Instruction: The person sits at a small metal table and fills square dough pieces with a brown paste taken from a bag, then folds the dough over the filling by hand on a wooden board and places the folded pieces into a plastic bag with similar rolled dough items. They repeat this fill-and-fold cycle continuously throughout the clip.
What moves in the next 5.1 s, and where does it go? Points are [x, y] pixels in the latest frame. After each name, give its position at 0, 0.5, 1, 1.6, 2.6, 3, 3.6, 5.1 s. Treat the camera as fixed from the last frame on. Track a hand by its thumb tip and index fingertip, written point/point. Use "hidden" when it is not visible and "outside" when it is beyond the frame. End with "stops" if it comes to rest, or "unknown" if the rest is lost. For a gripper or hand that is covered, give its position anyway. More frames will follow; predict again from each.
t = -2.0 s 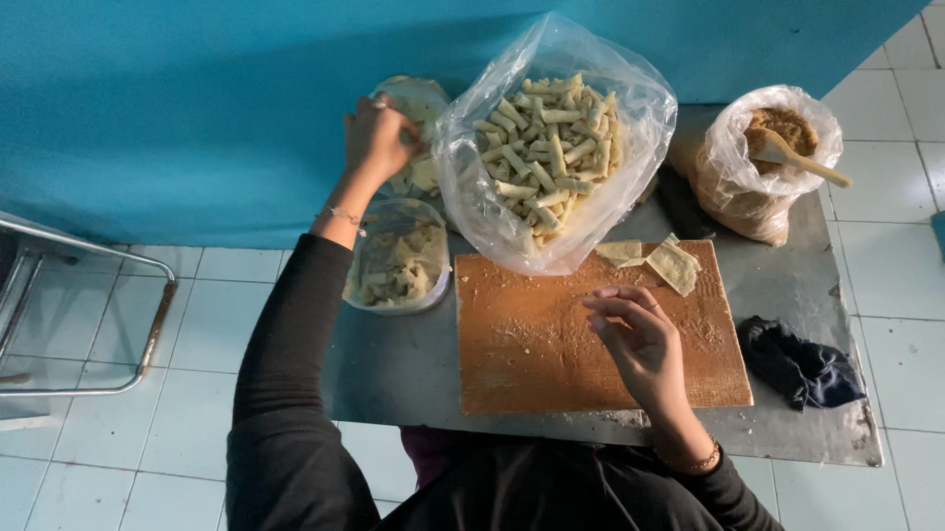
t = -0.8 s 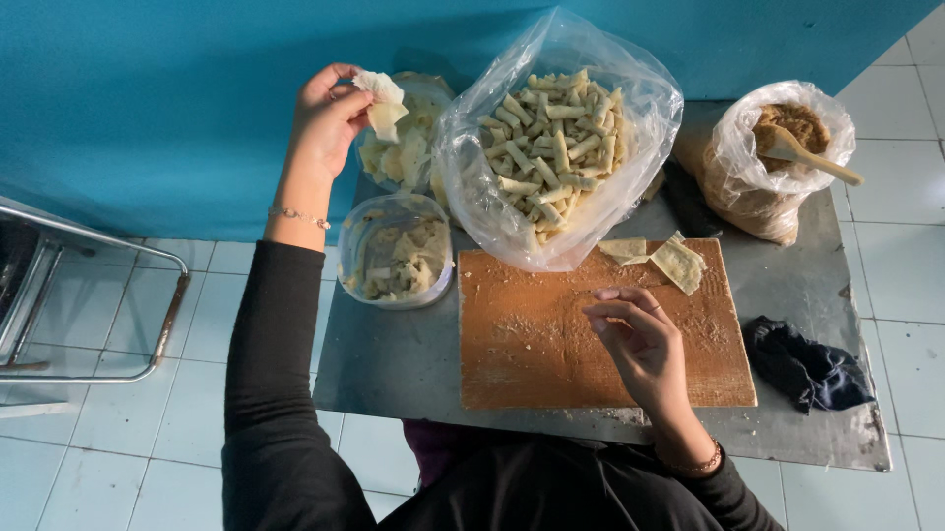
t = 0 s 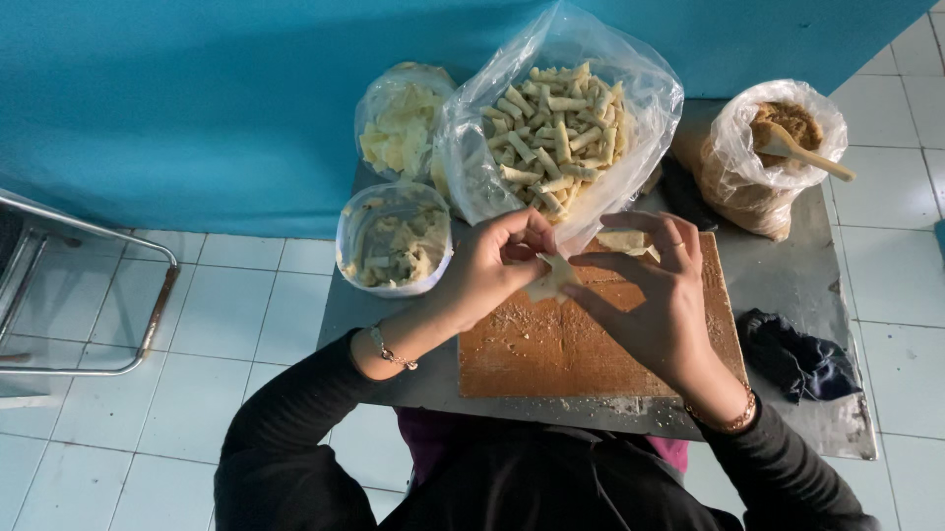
square dough piece: [551, 277] [570, 312] [575, 323] [558, 335] hidden hidden [569, 334] [569, 334]
left hand: [552, 268]/[550, 251] [553, 308]/[559, 299] [537, 332]/[549, 320] [540, 366]/[547, 346] [577, 371]/[574, 356] [578, 370]/[574, 352] [573, 365]/[574, 332] [572, 357]/[568, 331]
right hand: [568, 289]/[574, 253] [587, 318]/[590, 304] [579, 342]/[576, 322] [579, 378]/[574, 358] [439, 259]/[425, 210] [448, 256]/[435, 203] [590, 303]/[566, 254] [638, 272]/[646, 243]

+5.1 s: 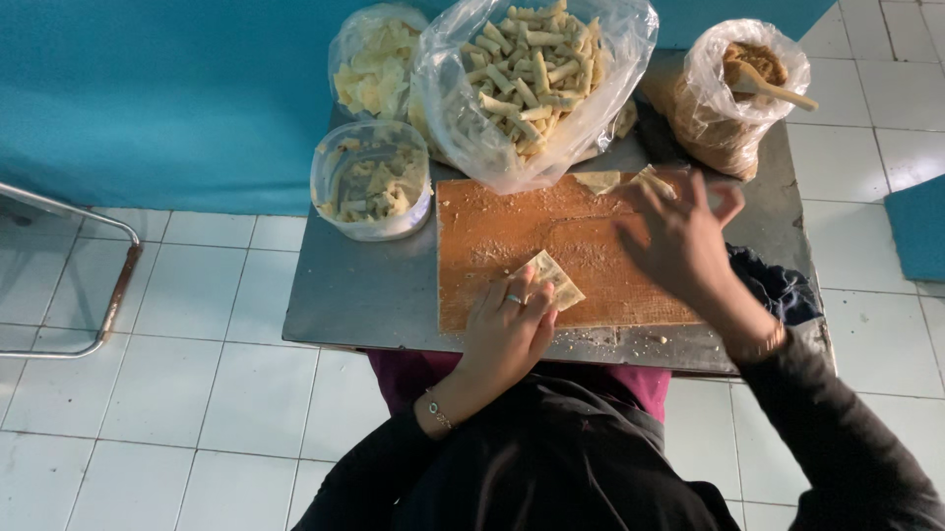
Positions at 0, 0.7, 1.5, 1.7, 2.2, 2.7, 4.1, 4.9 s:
square dough piece: [598, 181] [602, 251] [600, 253] [599, 254] [599, 254] [599, 254] hidden [598, 251]
left hand: [552, 311]/[548, 285] [555, 304]/[550, 284] [382, 230]/[307, 181] [394, 226]/[309, 181] [402, 226]/[310, 182] [418, 232]/[366, 188] [591, 297]/[590, 263] [597, 300]/[600, 260]
right hand: [615, 227]/[622, 198] [641, 272]/[628, 264] [419, 196]/[409, 168] [407, 207]/[404, 161] [400, 201]/[410, 174] [505, 194]/[485, 152] [600, 256]/[585, 239] [628, 273]/[602, 238]

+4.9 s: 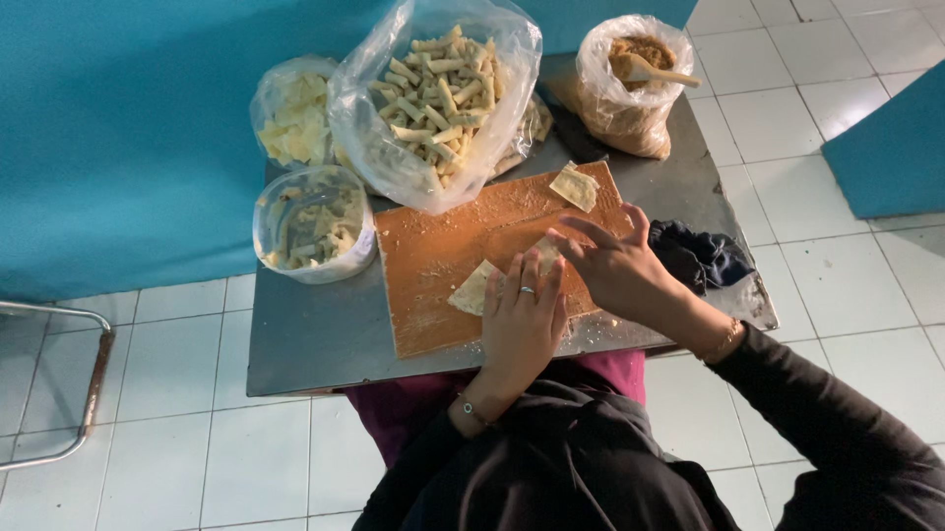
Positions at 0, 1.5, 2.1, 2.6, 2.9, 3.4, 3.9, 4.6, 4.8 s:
square dough piece: [574, 186] [574, 186] [574, 186] [581, 185] [571, 168] [603, 269] [585, 272] stops
left hand: [561, 296]/[556, 258] [597, 333]/[594, 311] [594, 323]/[595, 289] [569, 211]/[575, 207] [582, 199]/[582, 196] [575, 266]/[583, 267] [581, 313]/[592, 288] [589, 316]/[604, 284] [588, 319]/[604, 284]
right hand: [586, 265]/[555, 237] [363, 241]/[357, 201] [466, 187]/[445, 201] [663, 145]/[656, 140] [684, 170]/[706, 136] [670, 232]/[678, 196] [624, 301]/[598, 264] [638, 298]/[608, 256] [642, 310]/[615, 275]

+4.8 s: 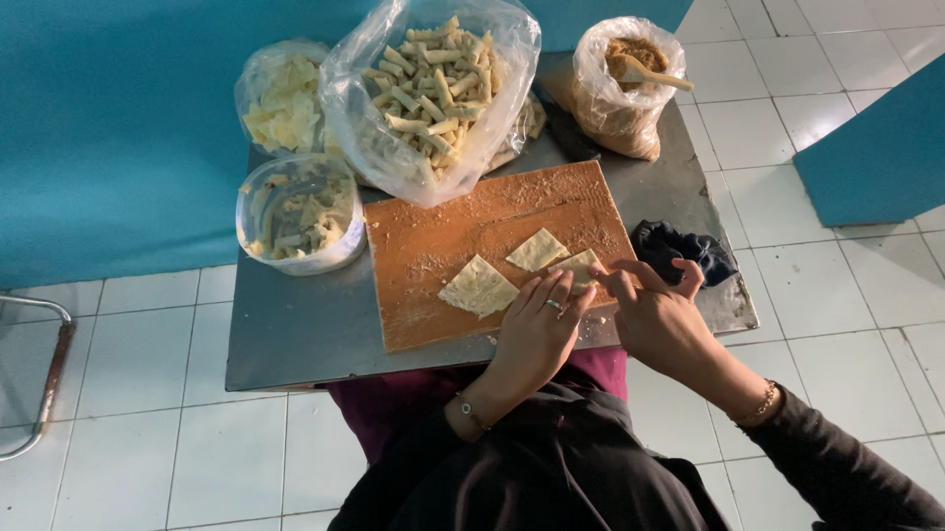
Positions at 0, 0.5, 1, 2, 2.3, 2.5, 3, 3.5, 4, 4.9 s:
cream plastic spoon: [653, 77] [653, 77] [653, 77] [699, 113] [643, 244] [626, 266] [619, 270] [625, 266] [579, 235] [576, 234]
left hand: [574, 317]/[590, 282] [541, 327]/[544, 305] [544, 332]/[550, 314] [547, 330]/[555, 307] [540, 321]/[547, 290] [557, 307]/[566, 276] [552, 289]/[578, 269] [550, 297]/[576, 273] [500, 282]/[535, 252] [498, 288]/[523, 252]
right hand: [626, 309]/[601, 274] [558, 293]/[541, 269] [636, 232]/[628, 215] [737, 105]/[728, 127] [685, 243]/[685, 243] [664, 271]/[667, 269] [651, 275]/[655, 277] [660, 271]/[664, 274] [606, 235]/[611, 232] [592, 231]/[600, 227]

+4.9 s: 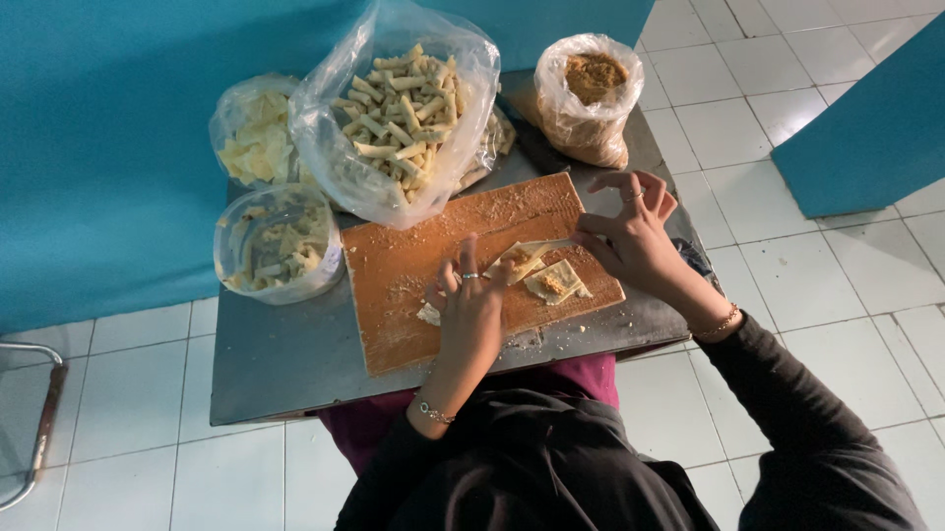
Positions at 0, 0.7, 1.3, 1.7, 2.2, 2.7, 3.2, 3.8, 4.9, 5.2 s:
cream plastic spoon: [552, 245] [562, 239] [568, 238] [572, 237] [569, 240] [561, 247] [508, 288] [497, 289] stops
left hand: [487, 301]/[508, 264] [486, 279]/[490, 270] [483, 275]/[496, 261] [499, 268]/[497, 255] [479, 265]/[478, 263] [435, 291]/[426, 303] [434, 331]/[441, 305] [449, 319]/[483, 296] [427, 322]/[464, 296] [427, 325]/[459, 296]
right hand: [573, 239]/[581, 235] [590, 237]/[595, 232] [599, 233]/[604, 232] [603, 233]/[609, 234] [600, 237]/[605, 237] [588, 243]/[595, 243] [540, 282]/[548, 276] [530, 287]/[537, 279] stops

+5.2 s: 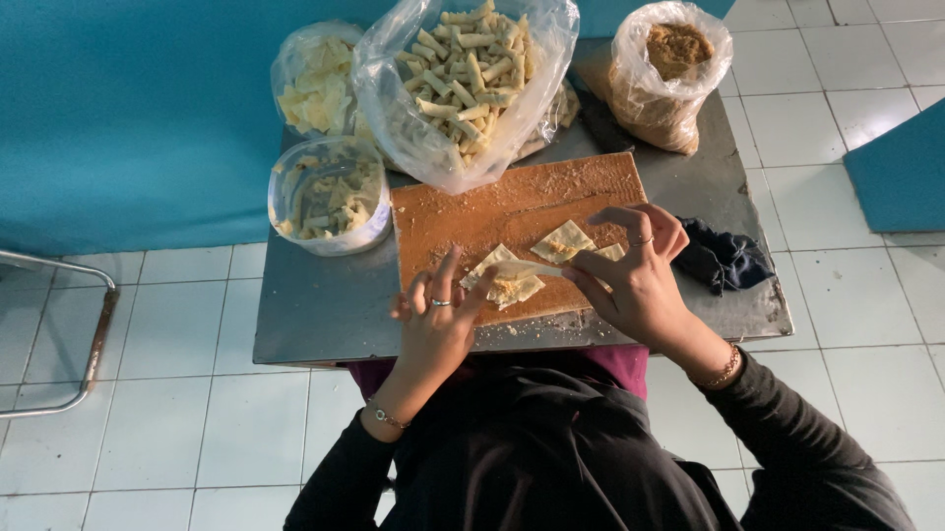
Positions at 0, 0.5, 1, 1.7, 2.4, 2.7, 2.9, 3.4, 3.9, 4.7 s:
cream plastic spoon: [534, 268] [532, 270] [535, 270] [710, 73] [692, 74] stops
left hand: [459, 295]/[495, 270] [471, 301]/[513, 281] [453, 294]/[491, 271] [478, 297]/[480, 285] [477, 283]/[471, 275] [473, 280]/[477, 258] [475, 284]/[483, 253] [488, 284]/[497, 265] [493, 283]/[503, 265] [506, 275]/[502, 270]
right hand: [568, 275]/[576, 267] [565, 278]/[575, 269] [568, 279]/[576, 269] [749, 105]/[750, 120] [536, 293]/[556, 268] [535, 290]/[545, 278] [532, 290]/[541, 281] [522, 293]/[531, 263] [523, 301]/[524, 269] [539, 300]/[551, 263]

